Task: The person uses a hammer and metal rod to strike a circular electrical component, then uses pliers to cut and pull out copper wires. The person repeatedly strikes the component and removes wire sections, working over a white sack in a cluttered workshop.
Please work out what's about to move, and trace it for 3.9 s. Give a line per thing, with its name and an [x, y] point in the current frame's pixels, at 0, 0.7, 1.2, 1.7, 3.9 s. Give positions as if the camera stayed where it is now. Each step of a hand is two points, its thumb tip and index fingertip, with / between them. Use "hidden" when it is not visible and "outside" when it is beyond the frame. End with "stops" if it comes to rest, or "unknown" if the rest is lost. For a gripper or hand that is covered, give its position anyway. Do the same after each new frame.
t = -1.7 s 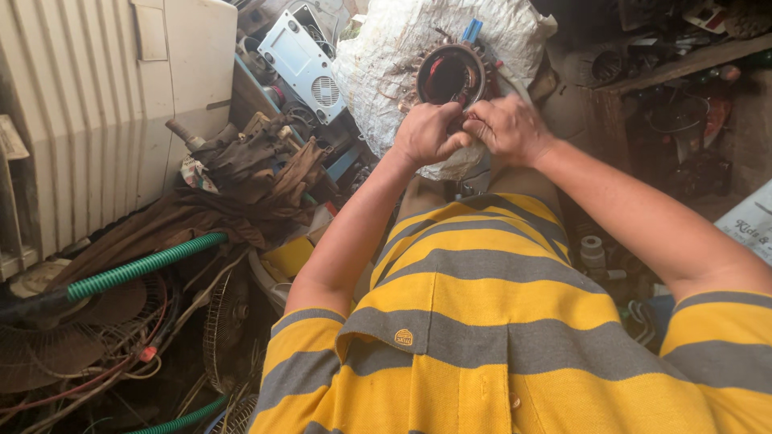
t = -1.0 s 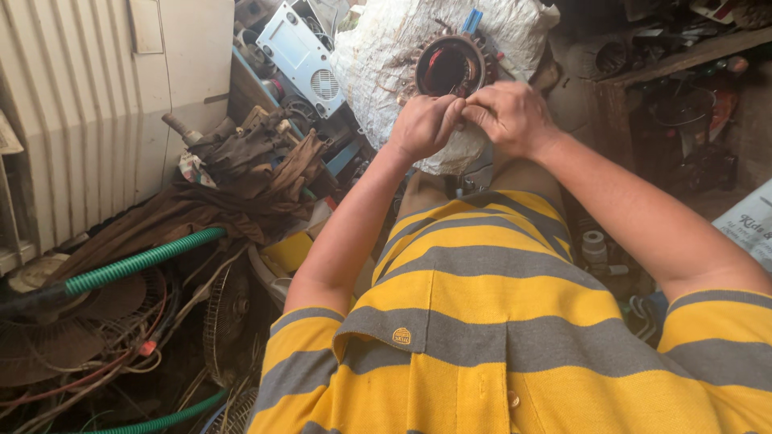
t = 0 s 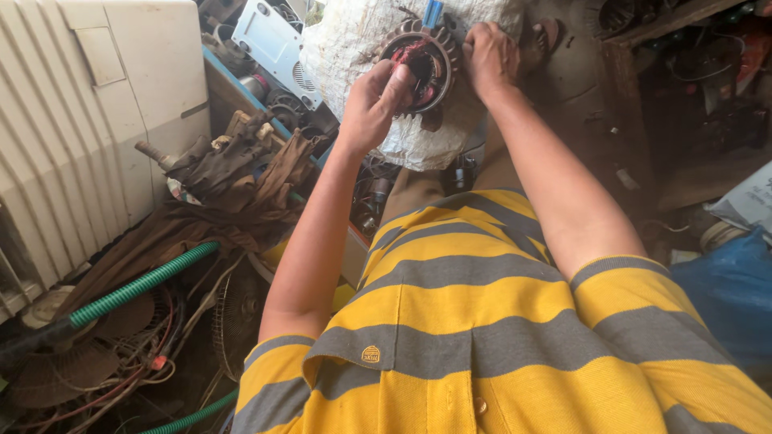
finned motor stator with copper windings: [419, 68] [420, 65] [419, 66] [418, 65] [413, 87]
left hand: [405, 69]/[408, 84] [373, 89]/[396, 87] [413, 102]/[403, 64] [412, 37]/[396, 9] [390, 101]/[391, 68]
right hand: [458, 28]/[464, 22] [484, 74]/[477, 55] [497, 86]/[502, 81] [429, 66]/[433, 59] [412, 17]/[397, 30]

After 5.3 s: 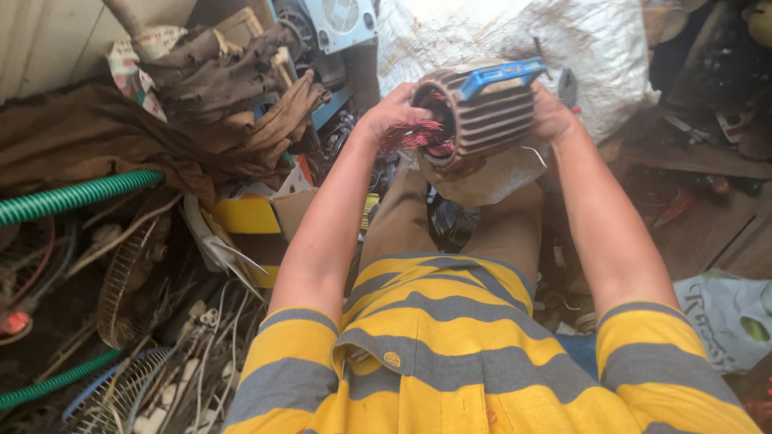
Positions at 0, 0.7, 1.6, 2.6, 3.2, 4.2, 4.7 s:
finned motor stator with copper windings: [475, 113] [473, 117] [485, 123] [502, 92] [518, 115] [513, 99] [513, 99]
thin copper wire strand: [534, 154] [534, 157] [621, 170] [563, 231] [546, 188] [534, 145] [544, 152]
left hand: [438, 115]/[446, 94] [441, 118]/[449, 97] [453, 126]/[464, 87] [502, 95]/[475, 78] [552, 133]/[560, 94] [531, 135]/[537, 132] [535, 155]/[538, 149]
right hand: [491, 86]/[479, 80] [499, 107]/[491, 100] [629, 141]/[631, 135] [588, 213]/[600, 210] [552, 175]/[562, 173] [532, 164]/[551, 150] [556, 163]/[566, 155]

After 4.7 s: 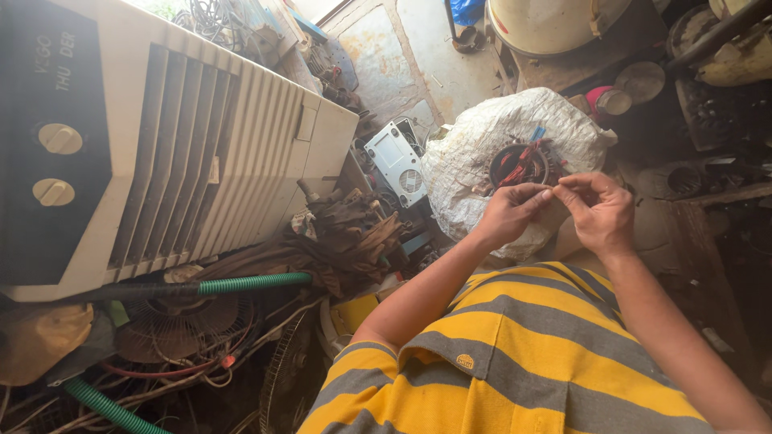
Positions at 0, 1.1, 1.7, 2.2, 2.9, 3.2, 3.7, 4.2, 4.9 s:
thin copper wire strand: [552, 188] [570, 213] [558, 232] [545, 225] [570, 207] [551, 190] [537, 182] [537, 197] [525, 188]
left hand: [550, 194]/[556, 193] [557, 228]/[556, 232] [560, 232]/[553, 245] [541, 221]/[547, 227] [510, 163]/[511, 164] [549, 205]/[543, 184] [516, 198]/[520, 192] [523, 222]/[544, 206] [527, 213]/[532, 212]
right hand: [559, 187]/[564, 181] [578, 214]/[586, 197] [568, 237]/[573, 216] [560, 224]/[564, 226] [589, 204]/[594, 205] [570, 185]/[567, 180] [538, 194]/[537, 193] [557, 199]/[552, 194] [544, 198]/[548, 197]

